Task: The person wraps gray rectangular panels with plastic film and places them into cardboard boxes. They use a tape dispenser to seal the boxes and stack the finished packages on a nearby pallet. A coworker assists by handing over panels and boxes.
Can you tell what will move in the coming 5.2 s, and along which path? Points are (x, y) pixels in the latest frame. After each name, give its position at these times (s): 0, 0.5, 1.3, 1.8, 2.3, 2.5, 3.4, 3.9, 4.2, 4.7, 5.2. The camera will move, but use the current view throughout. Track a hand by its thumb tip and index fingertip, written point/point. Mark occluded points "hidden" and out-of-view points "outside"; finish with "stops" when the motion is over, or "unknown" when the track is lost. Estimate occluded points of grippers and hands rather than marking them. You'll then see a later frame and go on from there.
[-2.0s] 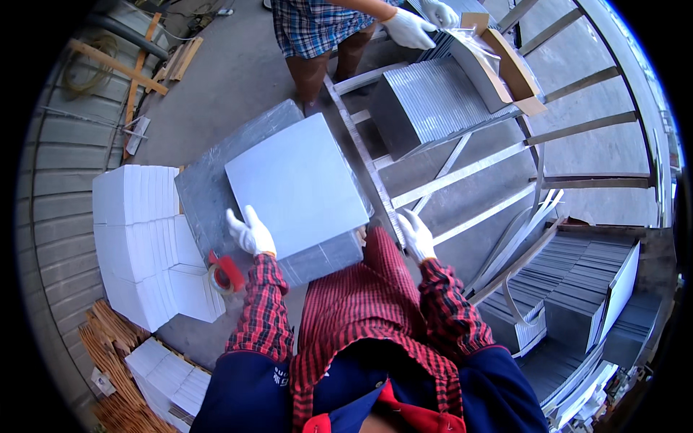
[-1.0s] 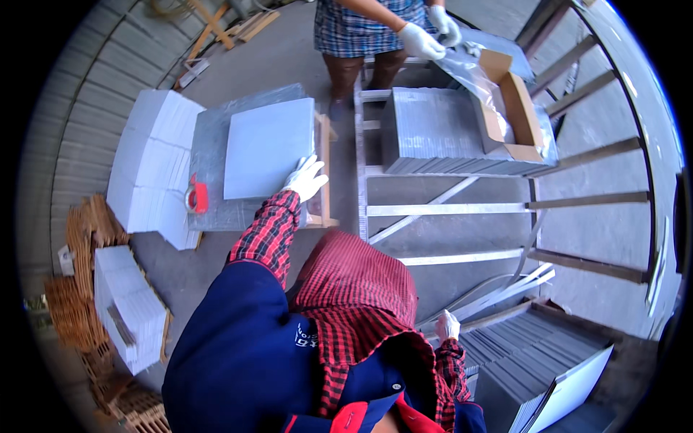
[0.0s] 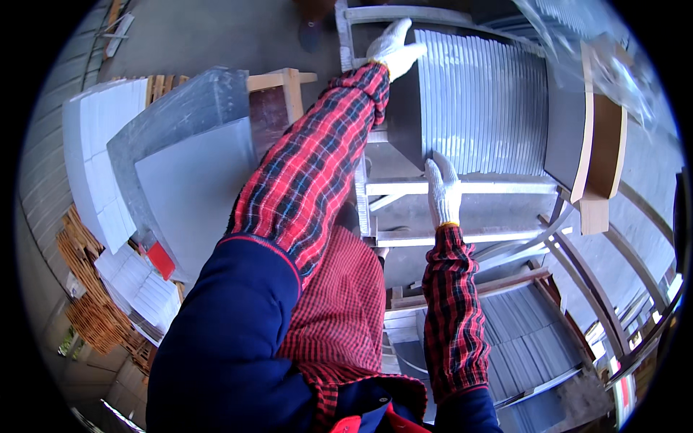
gray square panel: (406, 105) (387, 103) (369, 93) (374, 202) (411, 331) (411, 356) (425, 359) (431, 365) (430, 362) stops
left hand: (427, 49)/(407, 23) (393, 48)/(384, 26) (374, 53)/(361, 32) (342, 178)/(342, 179) (396, 304)/(397, 299) (424, 355)/(428, 340) (445, 357)/(446, 346) (454, 368)/(466, 362) (460, 391)/(460, 392) (455, 390)/(459, 389) (449, 388)/(455, 387)
right hand: (430, 163)/(433, 157) (396, 171)/(411, 165) (371, 142)/(377, 141) (399, 278)/(399, 274) (409, 386)/(405, 377) (401, 390)/(399, 380) (415, 386)/(416, 376) (426, 393)/(426, 388) (431, 390)/(423, 387) (449, 332)/(455, 332) (434, 356)/(433, 350)

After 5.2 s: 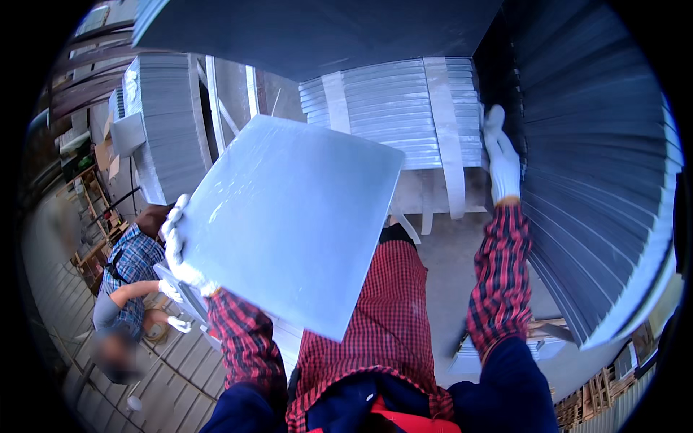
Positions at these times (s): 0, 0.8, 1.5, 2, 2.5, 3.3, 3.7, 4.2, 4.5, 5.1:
gray square panel: (287, 218) (264, 198) (268, 225) (271, 233) (272, 225) (283, 228) (261, 239) (227, 311) (222, 360) (212, 320)
loose white glove: (494, 119) (191, 233) (313, 124) (240, 155) (283, 214) (397, 130) (393, 139) (393, 139) (393, 139) hidden
left hand: (176, 240)/(173, 226) (180, 244)/(178, 216) (200, 236)/(187, 219) (208, 246)/(188, 230) (210, 243)/(190, 231) (203, 236)/(189, 229) (193, 248)/(197, 228) (203, 316)/(184, 288) (177, 338)/(165, 311) (237, 317)/(245, 299)
right hand: (490, 132)/(490, 130) (209, 263)/(179, 237) (317, 138)/(309, 108) (242, 170)/(236, 147) (288, 233)/(270, 204) (398, 125)/(392, 105) (323, 304)/(315, 249) (306, 344)/(272, 324) (228, 380)/(220, 364) (199, 356)/(192, 340)

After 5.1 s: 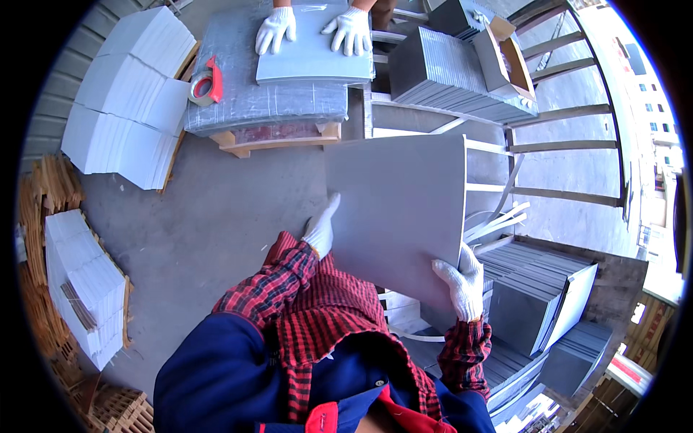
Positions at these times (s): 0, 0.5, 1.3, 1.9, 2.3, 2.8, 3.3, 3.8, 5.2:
gray square panel: (397, 213) (358, 131) (328, 58) (319, 50) (319, 48) (326, 50) (322, 40) (271, 27) (242, 17)
stack of gray panels: (314, 49) (314, 49) (314, 49) (314, 49) (314, 49) (325, 51) (322, 41) (275, 19) (234, 15)
left hand: (334, 194)/(344, 197) (298, 120)/(286, 125) (283, 57)/(274, 64) (277, 45)/(265, 54) (275, 59)/(254, 61) (287, 66)/(264, 68) (280, 63)/(263, 56) (232, 92)/(231, 75) (212, 6)/outside
right hand: (437, 262)/(440, 238) (424, 150)/(419, 143) (389, 69)/(385, 73) (376, 54)/(374, 60) (380, 51)/(388, 45) (376, 62)/(371, 77) (366, 41)/(363, 55) (296, 26)/(330, 15) (208, 14)/(222, 8)

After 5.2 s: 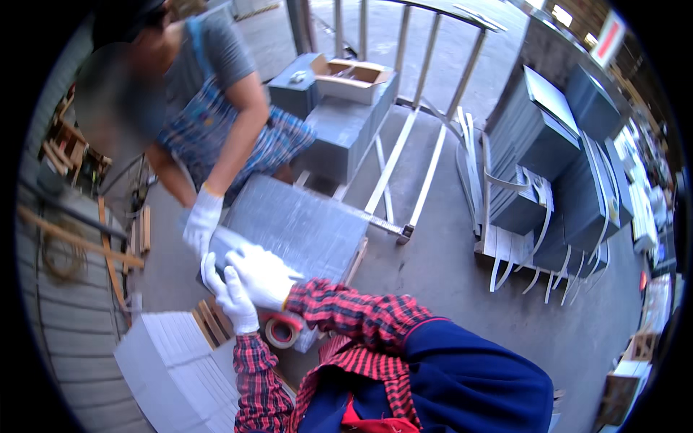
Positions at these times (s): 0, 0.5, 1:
gray square panel: (254, 254) (252, 263) (243, 266)
stack of gray panels: (249, 260) (266, 264) (258, 264)
right hand: (234, 279)/(234, 266) (396, 287)/(393, 283) (470, 247)/(467, 248)

